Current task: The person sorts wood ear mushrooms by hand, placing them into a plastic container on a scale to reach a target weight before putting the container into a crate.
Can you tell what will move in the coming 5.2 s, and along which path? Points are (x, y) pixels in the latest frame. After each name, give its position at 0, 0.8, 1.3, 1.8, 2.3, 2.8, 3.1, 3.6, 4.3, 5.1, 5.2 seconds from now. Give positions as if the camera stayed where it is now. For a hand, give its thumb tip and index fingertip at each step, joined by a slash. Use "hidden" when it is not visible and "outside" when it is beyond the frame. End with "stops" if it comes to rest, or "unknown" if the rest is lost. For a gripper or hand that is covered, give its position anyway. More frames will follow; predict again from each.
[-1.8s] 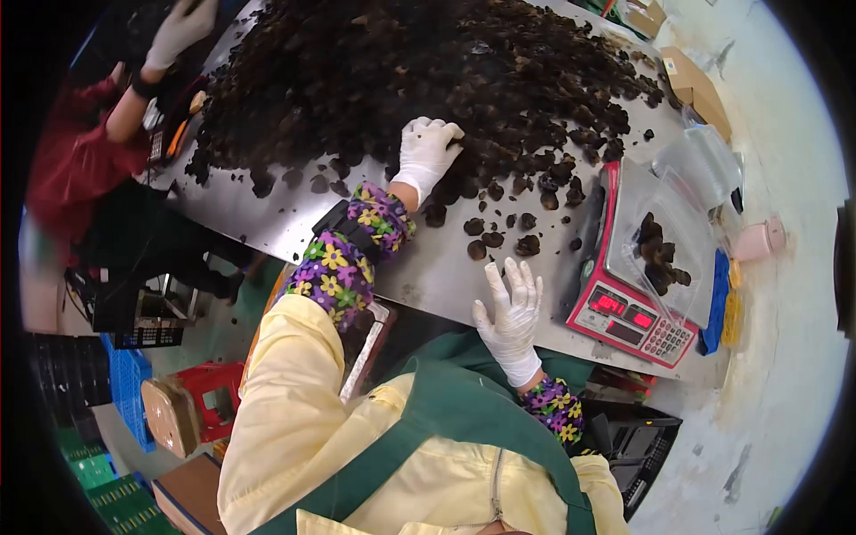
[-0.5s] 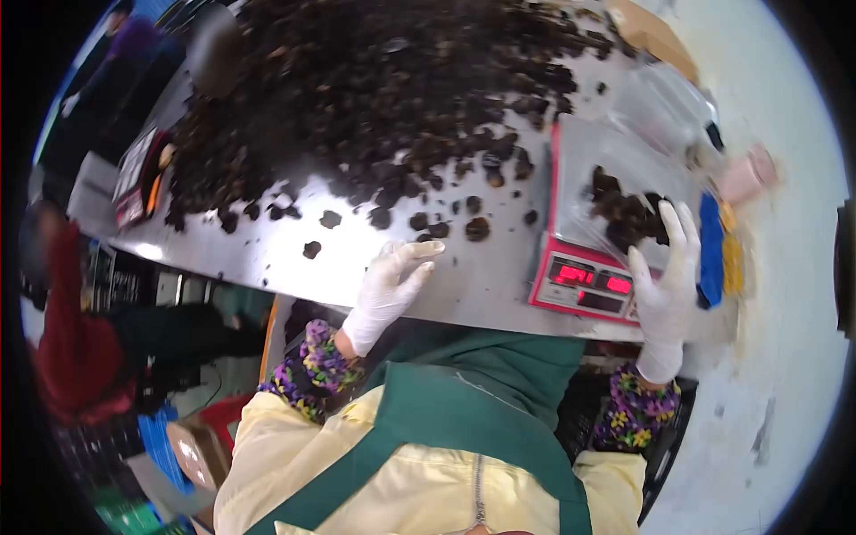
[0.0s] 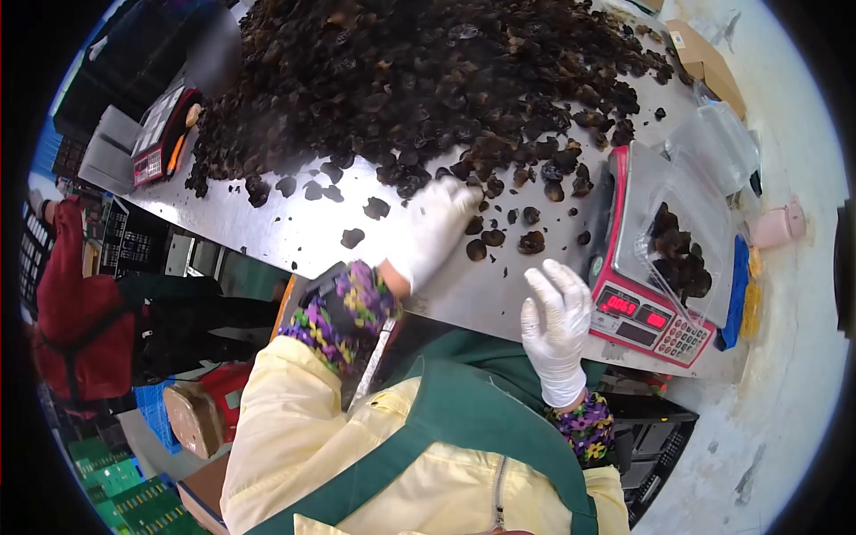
handful of wood ear mushrooms: hidden hidden hidden hidden hidden hidden hidden hidden (406, 205) (395, 232) (392, 235)
handful of wood ear mushrooms: hidden hidden hidden hidden hidden hidden hidden hidden (455, 245) (440, 244) (436, 246)
left hand: (466, 213)/(476, 198) (433, 227)/(437, 197) (442, 199)/(442, 191) (313, 287)/(299, 259) (411, 230)/(409, 217) (292, 280)/(280, 267) (369, 249)/(370, 234) (396, 248)/(391, 244) (410, 224)/(410, 201) (404, 231)/(402, 215) (404, 239)/(403, 219)
right hand: (528, 301)/(532, 272) (498, 276)/(498, 244) (497, 269)/(496, 243) (472, 256)/(476, 229) (471, 242)/(469, 227) (423, 221)/(418, 189) (432, 219)/(432, 206) (435, 276)/(432, 219) (445, 276)/(446, 232) (415, 274)/(420, 216) (410, 274)/(413, 222)

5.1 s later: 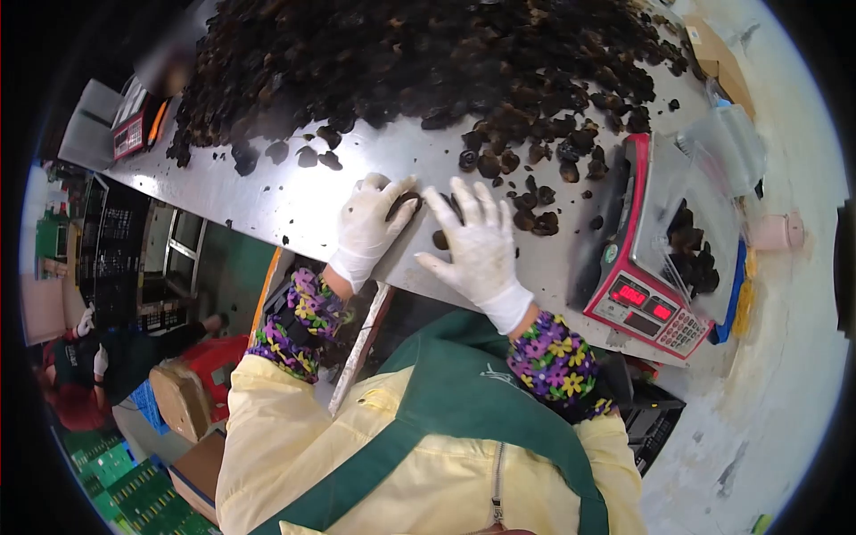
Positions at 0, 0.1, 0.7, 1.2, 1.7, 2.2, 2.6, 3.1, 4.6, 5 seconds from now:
handful of wood ear mushrooms: (401, 205) (398, 208) (395, 218) (390, 215) (674, 194) hidden hidden hidden hidden hidden
handful of wood ear mushrooms: (452, 221) (447, 222) (456, 244) (470, 235) (720, 259) hidden hidden hidden hidden hidden
left hand: (412, 204)/(410, 186) (411, 213)/(411, 191) (408, 216)/(402, 205) (405, 211)/(399, 202) (693, 205)/(686, 194) (639, 177)/(649, 152) (505, 183)/(513, 171) (467, 120)/(474, 110) (397, 181)/(386, 150) (388, 165)/(382, 140)
right hand: (423, 252)/(433, 190) (417, 251)/(423, 195) (421, 276)/(435, 233) (456, 239)/(462, 232) (709, 239)/(718, 236) (720, 276)/(738, 254) (529, 278)/(529, 262) (533, 266)/(533, 248) (499, 228)/(496, 211) (500, 240)/(497, 223)

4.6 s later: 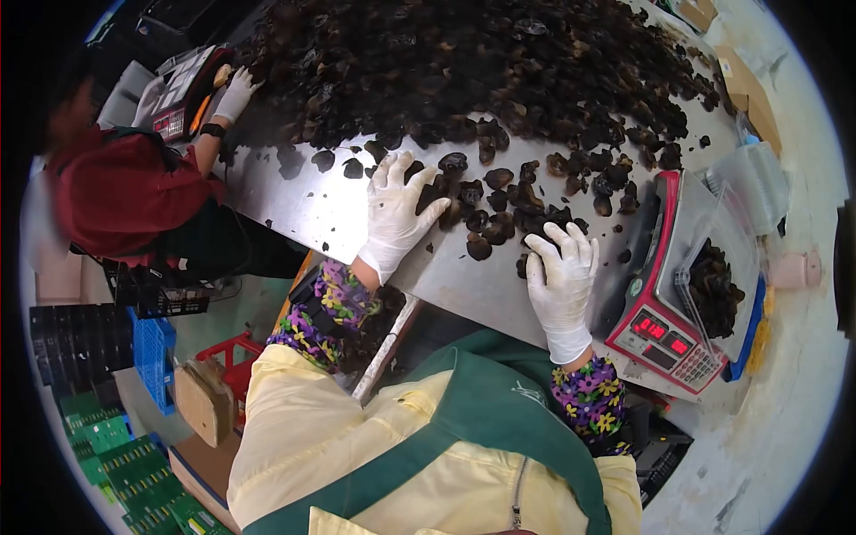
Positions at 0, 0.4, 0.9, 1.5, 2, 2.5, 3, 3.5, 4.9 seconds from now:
wood ear mushroom piece: hidden hidden (412, 194) (331, 269) hidden hidden hidden hidden hidden
handful of wood ear mushrooms: hidden hidden hidden (416, 189) (463, 193) (480, 182) (721, 292) hidden hidden
left hand: (440, 202)/(432, 171) (432, 185)/(428, 160) (420, 196)/(429, 175) (344, 259)/(329, 229) (472, 214)/(482, 175) (488, 174)/(497, 165) (721, 316)/(742, 280) (714, 226)/(715, 215) (543, 193)/(547, 166)
right hand: (533, 256)/(532, 239) (533, 266)/(532, 251) (534, 277)/(531, 261) (542, 280)/(539, 265) (545, 287)/(543, 273) (557, 313)/(559, 300) (695, 385)/(707, 380) (711, 388)/(721, 384) (720, 369)/(728, 359)

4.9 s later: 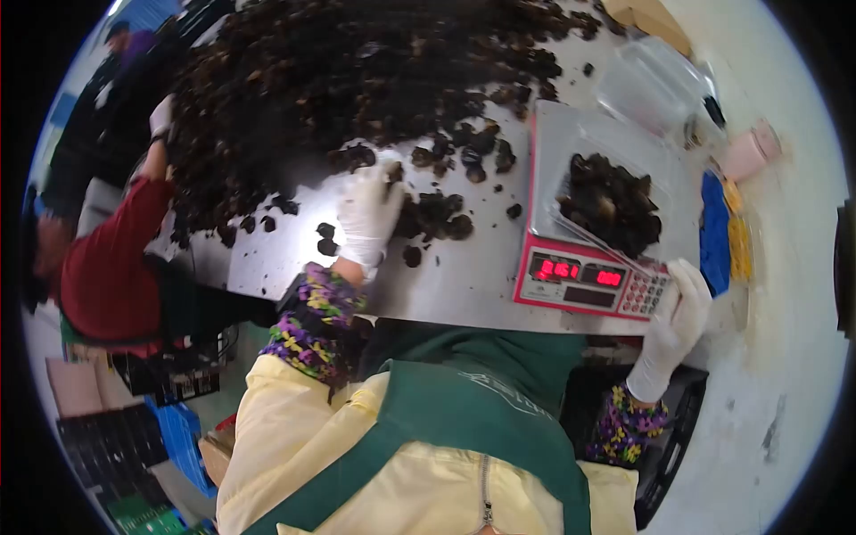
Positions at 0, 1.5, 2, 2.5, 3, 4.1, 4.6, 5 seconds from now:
clear plastic clamshell container: (613, 193) (619, 201) (612, 198) (607, 193) (613, 197) hidden (619, 438) hidden
left hand: (399, 185)/(392, 161) (546, 194)/(551, 191) (548, 204)/(552, 190) (409, 167)/(422, 159) (562, 218)/(568, 201) (381, 245)/(371, 222) (331, 260)/(314, 246) (334, 261)/(317, 245)
right hand: (672, 283)/(674, 266) (673, 254)/(682, 228) (656, 255)/(653, 254) (676, 324)/(664, 312) (627, 306)/(621, 277) (667, 504)/(675, 509) (716, 133)/(715, 113) (661, 91)/(665, 86)

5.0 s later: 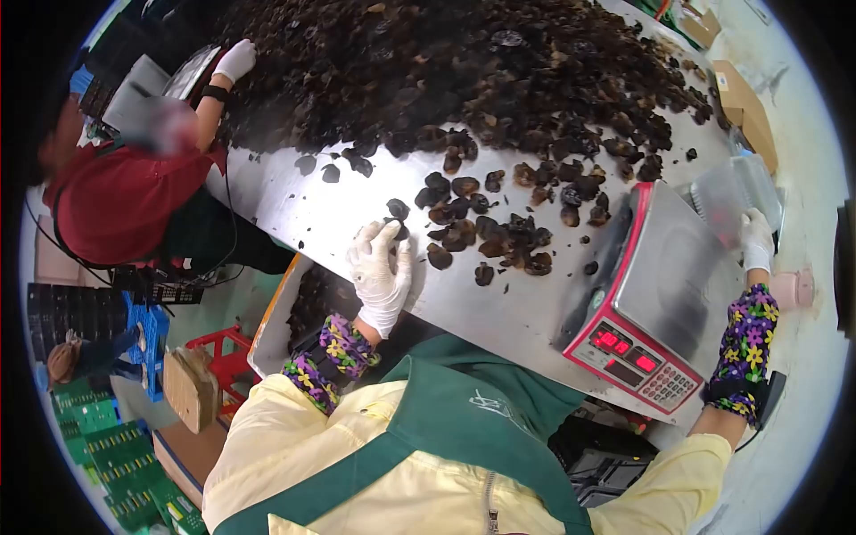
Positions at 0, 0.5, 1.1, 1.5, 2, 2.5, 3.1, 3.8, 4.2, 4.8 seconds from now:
clear plastic clamshell container: (733, 201) (719, 252) (686, 294) stops
handful of wood ear mushrooms: (435, 194) (435, 194) (390, 212) (398, 221) (430, 242) (399, 229) (519, 243) hidden hidden hidden
handful of wood ear mushrooms: hidden hidden hidden (507, 233) (461, 235) (458, 239) (680, 294) hidden hidden hidden
handful of wood ear mushrooms: hidden hidden hidden hidden hidden hidden hidden hidden (498, 241) (476, 240)
left hand: (403, 247)/(394, 225) (420, 210)/(413, 182) (390, 219)/(392, 187) (412, 247)/(421, 208) (436, 254)/(440, 219) (406, 232)/(410, 215) (531, 207)/(538, 207) (592, 263)/(609, 241) (493, 239)/(503, 232) (480, 247)/(485, 229)
right hand: (742, 213)/(747, 209) (740, 308)/(749, 296) (527, 299)/(529, 274) (501, 253)/(503, 237) (464, 243)/(460, 221) (461, 246)/(468, 218) (666, 291)/(684, 275) (652, 383)/(663, 369) (533, 318)/(535, 301) (540, 275)/(548, 259)

